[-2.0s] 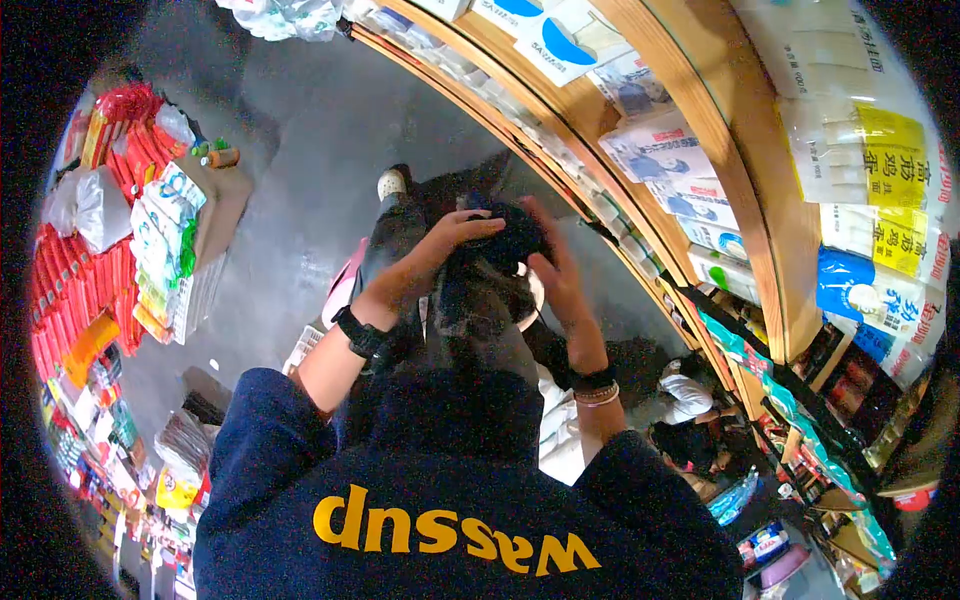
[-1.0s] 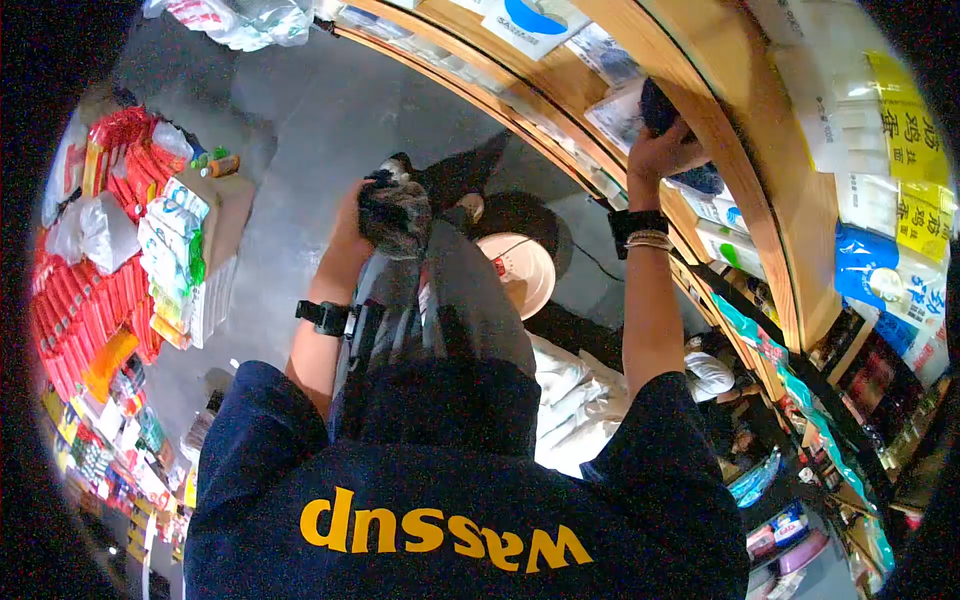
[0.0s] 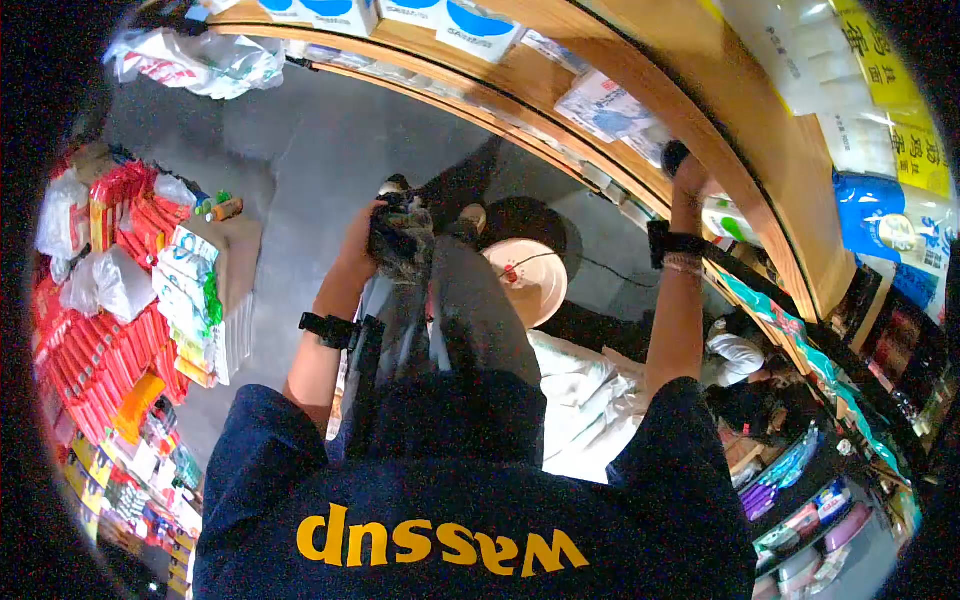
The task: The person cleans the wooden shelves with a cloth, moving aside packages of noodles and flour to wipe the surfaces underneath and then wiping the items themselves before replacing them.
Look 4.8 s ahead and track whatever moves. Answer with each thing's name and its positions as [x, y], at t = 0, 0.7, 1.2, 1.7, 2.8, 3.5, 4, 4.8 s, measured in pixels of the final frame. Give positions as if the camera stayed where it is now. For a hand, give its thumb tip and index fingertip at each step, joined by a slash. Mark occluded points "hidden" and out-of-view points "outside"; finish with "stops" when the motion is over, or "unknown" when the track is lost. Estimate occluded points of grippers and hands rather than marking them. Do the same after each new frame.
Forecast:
dark navy cloth: [677, 157] [636, 162] [633, 164] [642, 201] [647, 194] [647, 208] [642, 206] [630, 204]
blue and grey cloth: [402, 235] [485, 170] [530, 84] [518, 73] [513, 78] [507, 81] [512, 78] [444, 174]
left hand: [386, 201]/[405, 201] [475, 129]/[481, 128] [539, 105]/[558, 83] [529, 108]/[546, 97] [527, 113]/[545, 99] [532, 112]/[555, 93] [529, 114]/[548, 94] [455, 184]/[467, 162]
right hand: [694, 143]/[703, 134] [621, 170]/[634, 150] [615, 171]/[634, 153] [641, 207]/[666, 190] [633, 187]/[667, 175] [653, 205]/[683, 195] [657, 204]/[685, 194] [650, 199]/[686, 199]

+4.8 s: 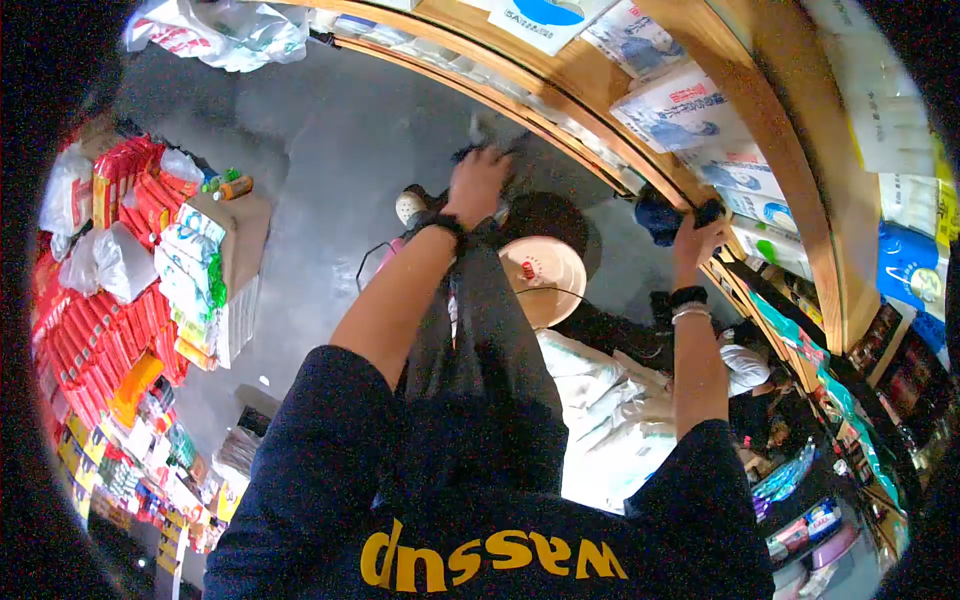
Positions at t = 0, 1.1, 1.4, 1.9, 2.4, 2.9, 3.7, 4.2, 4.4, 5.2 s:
dark navy cloth: [669, 216] [575, 104] [617, 82] outside [534, 50] [548, 62] [534, 66] hidden outside [853, 272]
blue and grey cloth: [483, 168] [483, 219] [423, 232] [344, 259] [431, 210] [473, 2] [390, 210] [319, 343] [364, 312] outside
left hand: [494, 179]/[509, 157] [473, 223]/[483, 196] [418, 227]/[420, 211] [340, 257]/[337, 239] [418, 212]/[415, 184] [471, 39]/[483, 0] [390, 224]/[385, 200] [316, 341]/[309, 339] [351, 305]/[349, 303] unknown
right hand: [690, 213]/[725, 216] [557, 121]/[579, 87] [626, 85]/[665, 70] [515, 10]/outside [516, 71]/[510, 46] [531, 58]/[533, 52] [514, 93]/[513, 64] unknown

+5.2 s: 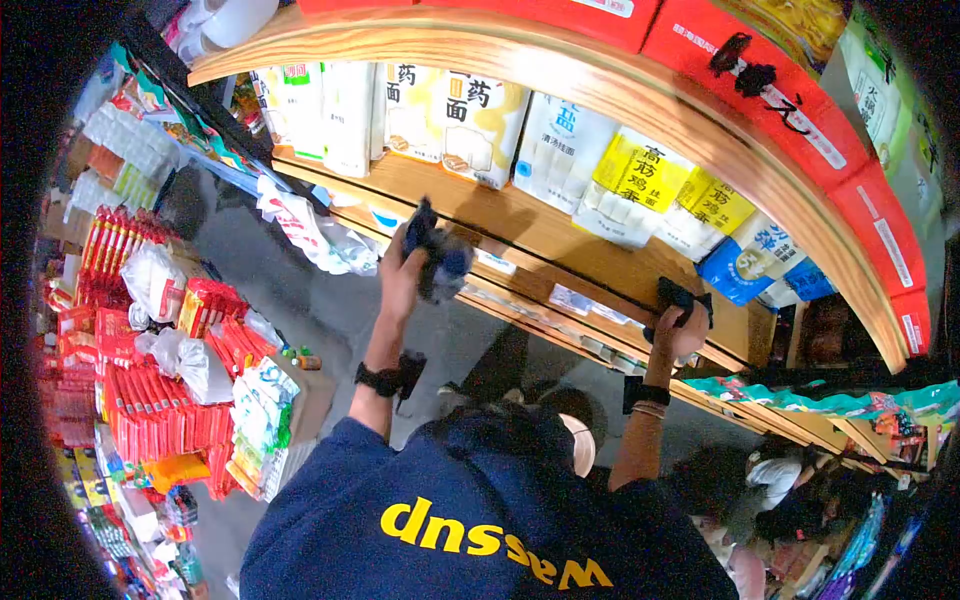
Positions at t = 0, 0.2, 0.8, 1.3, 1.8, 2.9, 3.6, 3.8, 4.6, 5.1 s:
dark navy cloth: [681, 304] [680, 304] [682, 302] [675, 301] [679, 301] [684, 301] [687, 303] [687, 301] [354, 141] [351, 123]
blue and grey cloth: [437, 255] [507, 234] [381, 184] [456, 196] [355, 194] [381, 197] [373, 210] [354, 212] [339, 217] [371, 214]
left hand: [424, 252]/[422, 218] [519, 247]/[514, 204] [393, 199]/[392, 171] [494, 236]/[496, 212] [346, 180]/[332, 160] [359, 187]/[348, 173] [352, 204]/[346, 176] [336, 203]/[339, 172] [348, 206]/[340, 177] [368, 190]/[355, 182]
right hand: [679, 306]/[690, 299] [680, 306]/[691, 299] [682, 304]/[699, 304] [685, 303]/[702, 300] [687, 295]/[702, 305] [692, 299]/[703, 311] [695, 303]/[712, 315] [696, 303]/[708, 315] [355, 118]/[380, 101] [357, 103]/[373, 97]

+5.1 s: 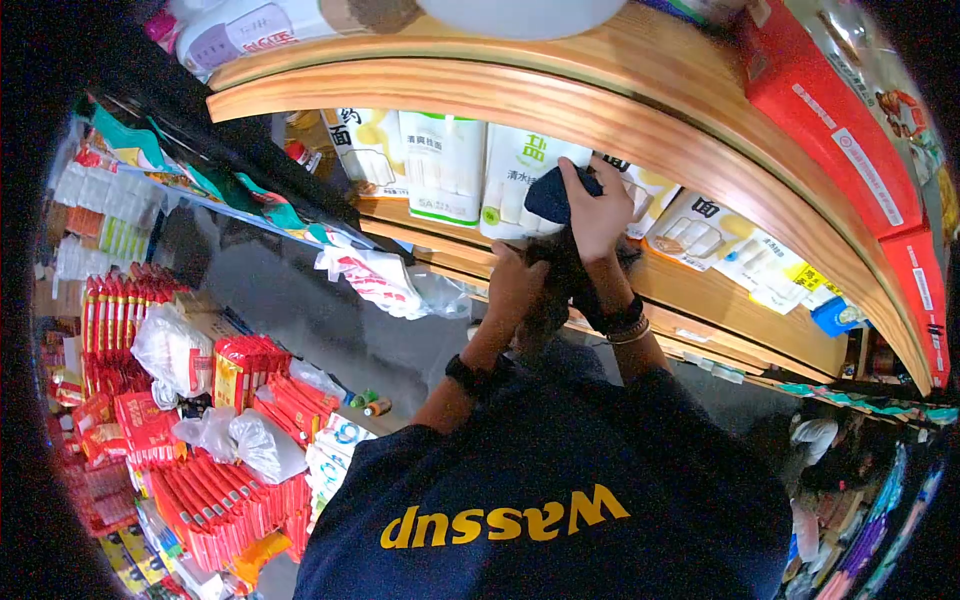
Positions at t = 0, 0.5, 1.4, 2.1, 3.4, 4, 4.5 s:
dark navy cloth: [558, 193] [590, 222] [757, 343] [762, 349] [835, 349] stops
blue and grey cloth: [549, 292] [536, 300] [556, 326] [663, 279] [675, 280] [773, 329] [700, 300]
left hand: [542, 264]/[508, 248] [532, 281]/[502, 248] [545, 309]/[538, 283] [673, 296]/[678, 270] [689, 297]/[688, 280] [781, 355]/[783, 341] [689, 308]/[688, 291]
right hand: [567, 165]/[590, 161] [597, 203]/[613, 196] [784, 337]/[772, 339] [778, 336]/[771, 343] [829, 349]/[842, 355] [822, 343]/[838, 354] [827, 349]/[841, 353]

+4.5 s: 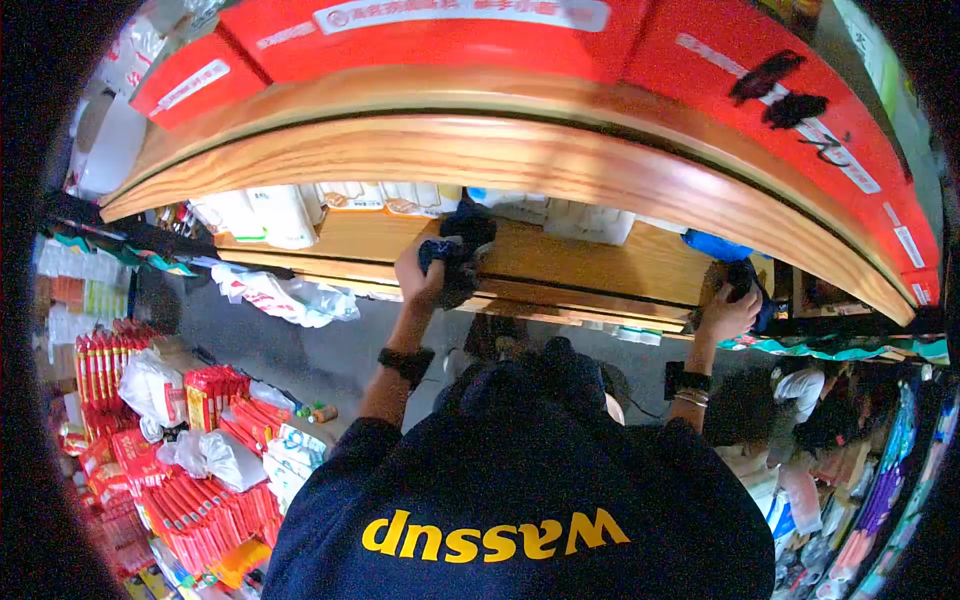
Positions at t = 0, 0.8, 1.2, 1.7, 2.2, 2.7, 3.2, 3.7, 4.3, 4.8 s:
dark navy cloth: [741, 288] [648, 245] [718, 287] [747, 298] [715, 297] [707, 291] [704, 292] [704, 293] [705, 294] [523, 268]
blue and grey cloth: [461, 250] [458, 249] [455, 261] [454, 256] [454, 257] [528, 247] [354, 239] [495, 246] [347, 225] [347, 226]
left hand: [439, 262]/[443, 244] [436, 268]/[436, 248] [434, 269]/[433, 249] [429, 267]/[426, 250] [429, 271]/[432, 256] [555, 285]/[549, 262] [327, 237]/[319, 228] [544, 280]/[538, 255] [336, 242]/[327, 225] [343, 245]/[331, 232]
right hand: [730, 282]/[755, 284] [627, 260]/[640, 239] [706, 286]/[725, 275] [758, 271]/[770, 264] [691, 307]/[718, 296] [686, 294]/[710, 288] [688, 304]/[709, 296] [688, 310]/[707, 297] [687, 309]/[706, 295] [512, 311]/[505, 279]

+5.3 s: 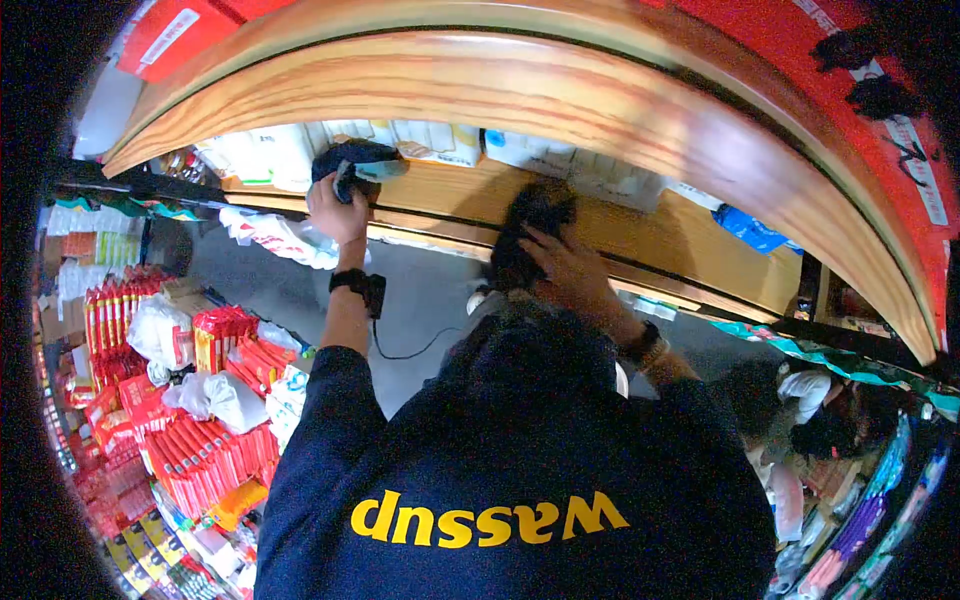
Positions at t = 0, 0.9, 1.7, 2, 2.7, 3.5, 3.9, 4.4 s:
dark navy cloth: [531, 232] [722, 270] [721, 270] [724, 270] [725, 267] [721, 270] stops
blue and grey cloth: [357, 168] [369, 173] [408, 190] [423, 193] [342, 183] [471, 206] [349, 193] [401, 187]
left hand: [353, 188]/[338, 175] [375, 190]/[360, 178] [423, 222]/[415, 206] [451, 221]/[446, 210] [342, 199]/[330, 186] [468, 248]/[467, 226] [356, 202]/[347, 186] [428, 220]/[423, 205]
right hand: [539, 285]/[525, 241] [722, 273]/[740, 257] [722, 273]/[741, 259] [723, 275]/[740, 262] [726, 276]/[742, 263] [725, 286]/[739, 265] stops

